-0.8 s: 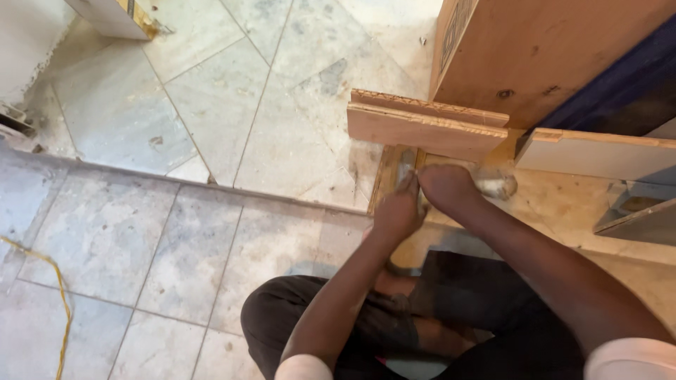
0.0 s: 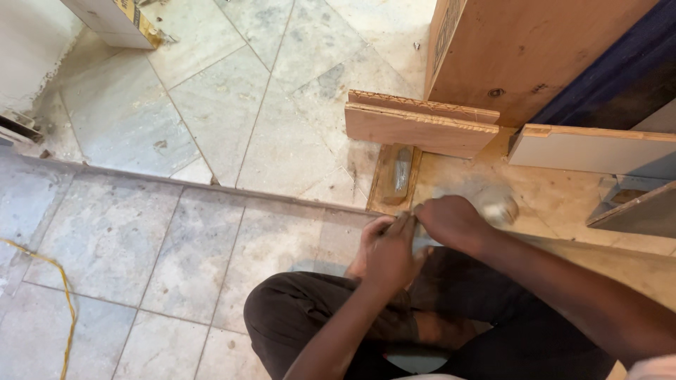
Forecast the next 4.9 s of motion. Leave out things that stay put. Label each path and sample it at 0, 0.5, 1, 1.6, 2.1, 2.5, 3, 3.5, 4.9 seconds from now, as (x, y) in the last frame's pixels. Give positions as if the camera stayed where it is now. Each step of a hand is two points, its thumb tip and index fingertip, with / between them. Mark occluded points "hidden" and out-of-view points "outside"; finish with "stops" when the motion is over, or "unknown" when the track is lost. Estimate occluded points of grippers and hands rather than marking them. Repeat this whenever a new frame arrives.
chisel with green, cloth-wrapped handle: (465, 212) (436, 200) (435, 198) (434, 199) (431, 182) (433, 174) (436, 172) (433, 191) (435, 169)
left hand: (427, 245)/(411, 211) (431, 252)/(416, 214) (427, 222)/(411, 187) (428, 221)/(412, 185) (429, 208)/(416, 173) (422, 193)/(417, 169) (424, 187)/(417, 162) (422, 199)/(413, 173) (429, 186)/(417, 152)
right hand: (428, 218)/(429, 218) (422, 202)/(422, 197) (424, 200)/(426, 196) (429, 200)/(427, 194) (432, 186)/(431, 179) (431, 178)/(429, 172) (426, 173)/(428, 169) (425, 181)/(424, 177) (431, 166)/(430, 161)

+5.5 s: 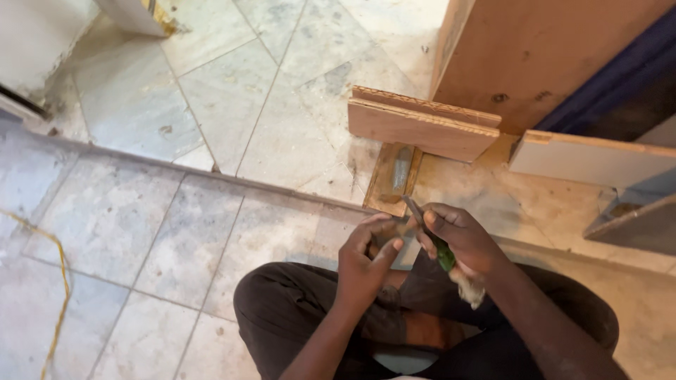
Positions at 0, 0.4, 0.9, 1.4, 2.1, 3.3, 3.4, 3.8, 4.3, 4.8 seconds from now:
chisel with green, cloth-wrapped handle: (441, 250) (456, 273) (465, 287) (460, 263) (450, 237) (449, 245) (449, 245) (444, 248) (442, 252) (458, 209)
left hand: (402, 241)/(394, 224) (427, 230)/(424, 225) (433, 232)/(432, 234) (436, 222)/(442, 213) (431, 222)/(435, 205) (440, 231)/(444, 208) (440, 230)/(444, 209) (435, 223)/(435, 220) (418, 219)/(435, 219) (424, 236)/(425, 223)
right hand: (428, 213)/(413, 227) (446, 225)/(423, 235) (450, 234)/(431, 246) (449, 240)/(430, 242) (443, 243)/(442, 223) (439, 244)/(439, 235) (438, 245)/(439, 236) (435, 247)/(434, 237) (436, 249)/(432, 240) (449, 208)/(446, 199)

